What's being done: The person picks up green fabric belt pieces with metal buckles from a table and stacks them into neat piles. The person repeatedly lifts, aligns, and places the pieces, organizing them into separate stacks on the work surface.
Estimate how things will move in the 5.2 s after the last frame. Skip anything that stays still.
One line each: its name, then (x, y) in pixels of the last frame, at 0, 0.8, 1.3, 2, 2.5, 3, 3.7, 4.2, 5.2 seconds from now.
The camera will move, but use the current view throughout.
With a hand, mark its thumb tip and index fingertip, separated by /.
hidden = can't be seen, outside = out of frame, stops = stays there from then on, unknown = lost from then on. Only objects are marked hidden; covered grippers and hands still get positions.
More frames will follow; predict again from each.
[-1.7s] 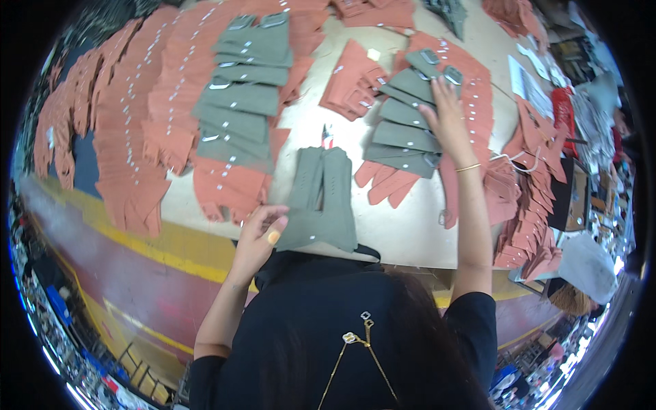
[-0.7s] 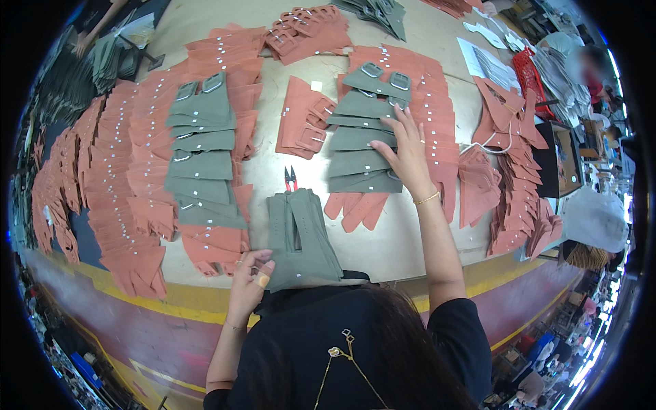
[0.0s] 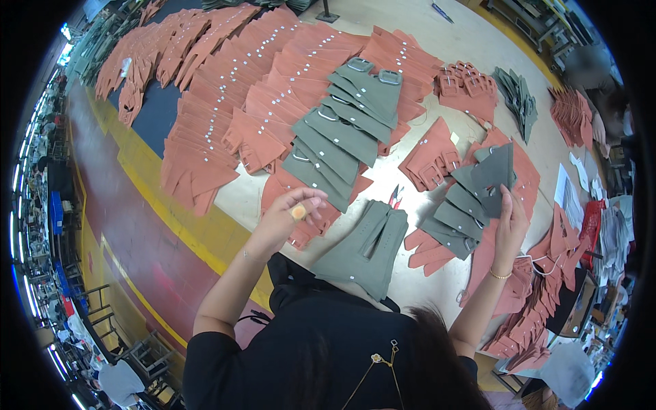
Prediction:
green double-buckle belt piece: (490, 176) (481, 183) (464, 169) (378, 223) (373, 225) (381, 220) (443, 229) (550, 84) (523, 107)
green double-buckle belt piece: (323, 169) (323, 169) (324, 167) (373, 210) (375, 233) (382, 228) (446, 235) (553, 91) (524, 111)
green two-strap belt piece: (361, 256) (361, 256) (361, 256) (361, 256) (361, 256) (359, 258) (438, 248) (554, 106) (524, 118)
left hand: (316, 201)/(325, 197) (308, 195)/(317, 195) (317, 166)/(317, 175) (371, 240)/(372, 234) (334, 262)/(332, 243) (343, 242)/(344, 237) (339, 232)/(342, 236) (346, 250)/(343, 240) (354, 256)/(350, 241)
right hand: (505, 194)/(502, 188) (491, 201)/(487, 195) (472, 194)/(472, 184) (400, 249)/(393, 220) (393, 256)/(376, 231) (394, 260)/(388, 247) (466, 244)/(456, 235) (562, 115)/(565, 102) (529, 126)/(530, 105)

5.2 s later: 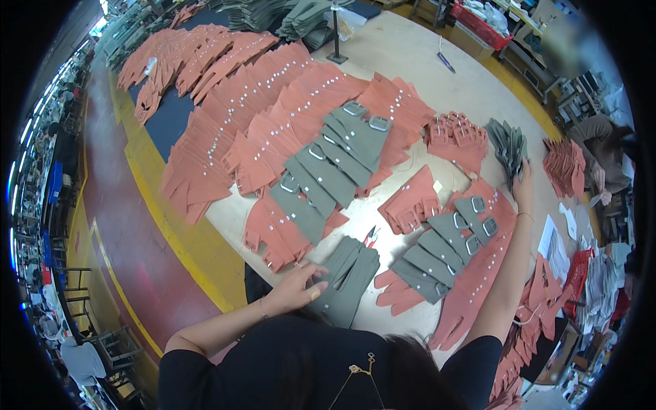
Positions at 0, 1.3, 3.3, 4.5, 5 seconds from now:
left hand: (324, 287)/(324, 272) (298, 286)/(306, 270) (305, 288)/(309, 268) (279, 208)/(287, 207) (311, 145)/(324, 148)
right hand: (518, 177)/(522, 156) (444, 266)/(469, 247) (440, 255)/(455, 246) stops

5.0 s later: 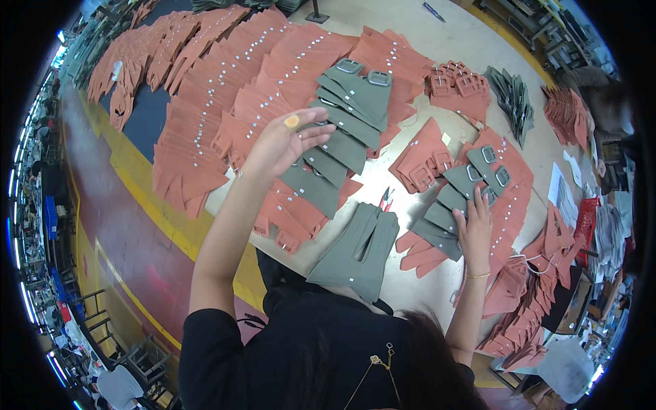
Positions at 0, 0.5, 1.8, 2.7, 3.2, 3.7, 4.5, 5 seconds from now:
green double-buckle belt piece: (466, 181) (484, 162) (374, 231) (386, 248) (548, 134) (528, 131) (533, 134) hidden
green double-buckle belt piece: (351, 125) (346, 124) (370, 237) (383, 254) (545, 136) (526, 132) (531, 135) hidden
green two-strap belt piece: (356, 259) (356, 259) (348, 271) (364, 277) (542, 141) (523, 133) (529, 136) hidden
left hand: (308, 111)/(322, 113) (333, 94)/(341, 97) (321, 265)/(321, 247) (331, 243)/(342, 238) (341, 259)/(344, 244) (345, 268)/(348, 252) (351, 264)/(355, 251) (348, 264)/(354, 253)
right hand: (457, 210)/(470, 201) (487, 184)/(487, 173) (367, 266)/(357, 260) (387, 272)/(386, 261) (557, 156)/(560, 144) (524, 142)/(527, 134) (515, 163)/(520, 142) (469, 182)/(492, 158)

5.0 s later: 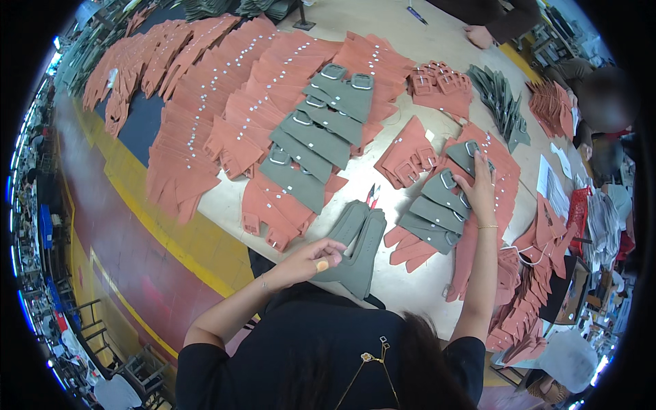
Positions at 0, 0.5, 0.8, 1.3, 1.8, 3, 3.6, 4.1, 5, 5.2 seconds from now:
green double-buckle belt piece: (468, 158) (468, 158) (468, 158) (468, 158) (471, 150) (384, 191) (351, 241) (533, 134) (518, 137) (519, 139)
green double-buckle belt piece: (302, 158) (302, 158) (302, 158) (302, 158) (300, 151) (390, 204) (345, 247) (527, 137) (518, 140) (518, 140)
green two-strap belt piece: (351, 256) (351, 256) (351, 256) (351, 256) (351, 256) (351, 256) (346, 263) (526, 142) (517, 143) (517, 143)
left hand: (338, 260)/(344, 249) (295, 217)/(300, 210) (275, 172)/(286, 169) (283, 146)/(286, 154) (283, 136)/(290, 138) (321, 257)/(316, 240) (337, 242)/(339, 234) (337, 259)/(334, 236) (324, 248)/(325, 233) (325, 252)/(325, 232)
right hand: (455, 177)/(477, 152) (457, 177)/(478, 150) (451, 178)/(480, 150) (459, 173)/(473, 152) (472, 162)/(475, 153) (407, 222)/(403, 204) (355, 272)/(356, 249) (536, 154)/(538, 146) (517, 154)/(521, 137) (509, 167)/(510, 149)

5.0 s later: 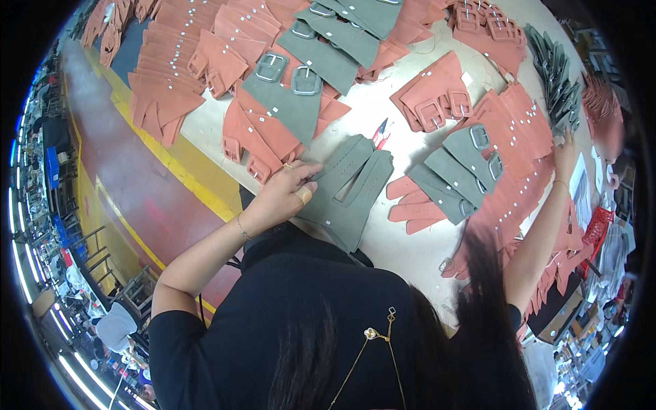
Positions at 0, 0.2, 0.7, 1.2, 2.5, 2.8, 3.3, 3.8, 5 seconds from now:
green double-buckle belt piece: (441, 195) (441, 195) (441, 195) (441, 195) (441, 195) (441, 195) (437, 177) (485, 154) (349, 174)
green double-buckle belt piece: hidden hidden (340, 35) (340, 35) (340, 35) (340, 35) (349, 38) outside (344, 183)
green two-strap belt piece: (343, 202) (343, 202) (343, 202) (343, 202) (343, 202) (343, 202) (343, 202) (343, 202) (337, 216)
left hand: (313, 186)/(319, 168) (314, 191)/(319, 167) (313, 190)/(318, 167) (313, 192)/(318, 167) (267, 85)/(290, 81) (289, 36)/(312, 41) (332, 6)/(341, 19) outside (320, 195)/(320, 179)
right hand: (557, 140)/(565, 124) (547, 151)/(554, 131) (495, 172)/(500, 151) (479, 178)/(480, 157) (457, 209)/(458, 200) (469, 204)/(472, 200) (448, 208)/(450, 201) (510, 194)/(514, 173) (359, 214)/(347, 195)

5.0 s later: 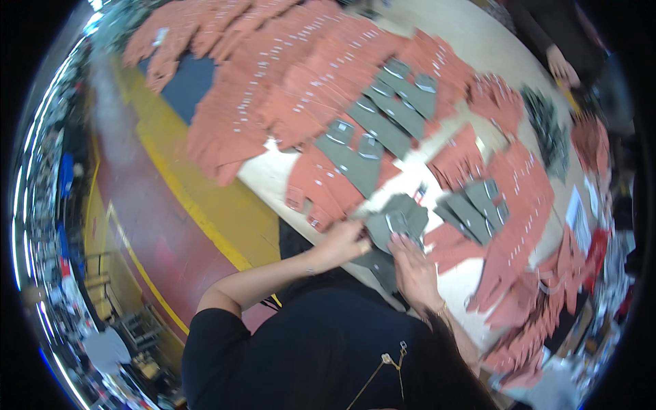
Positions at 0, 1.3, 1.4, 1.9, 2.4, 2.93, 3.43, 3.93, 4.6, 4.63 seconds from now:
green double-buckle belt piece: (393, 225) (460, 253) (490, 252) (593, 132) (559, 166) (564, 168) stops
green double-buckle belt piece: (390, 233) (459, 257) (489, 257) (590, 136) (556, 168) (560, 168) hidden hidden hidden hidden
green two-strap belt piece: (381, 261) (458, 263) (489, 264) (591, 142) (554, 170) (558, 169) hidden hidden hidden hidden
green double-buckle belt piece: hidden (462, 216) (462, 216) (462, 216) (462, 216) (462, 216) (462, 216) (462, 216) (483, 204) (481, 211)
left hand: (366, 244)/(365, 231) (389, 236)/(390, 235) (384, 233)/(382, 226) (364, 239)/(363, 231) (361, 235)/(360, 227) (354, 246)/(356, 231) (352, 246)/(354, 232) (350, 246)/(353, 232) (344, 186)/(352, 183) (338, 178)/(348, 176)
right hand: (401, 258)/(393, 242) (481, 263)/(476, 252) (521, 257)/(515, 248) (595, 154)/(597, 145) (554, 194)/(556, 172) (554, 188)/(554, 171) (500, 225)/(504, 212) (478, 221)/(490, 204) (494, 225)/(497, 214) (495, 226)/(498, 215)

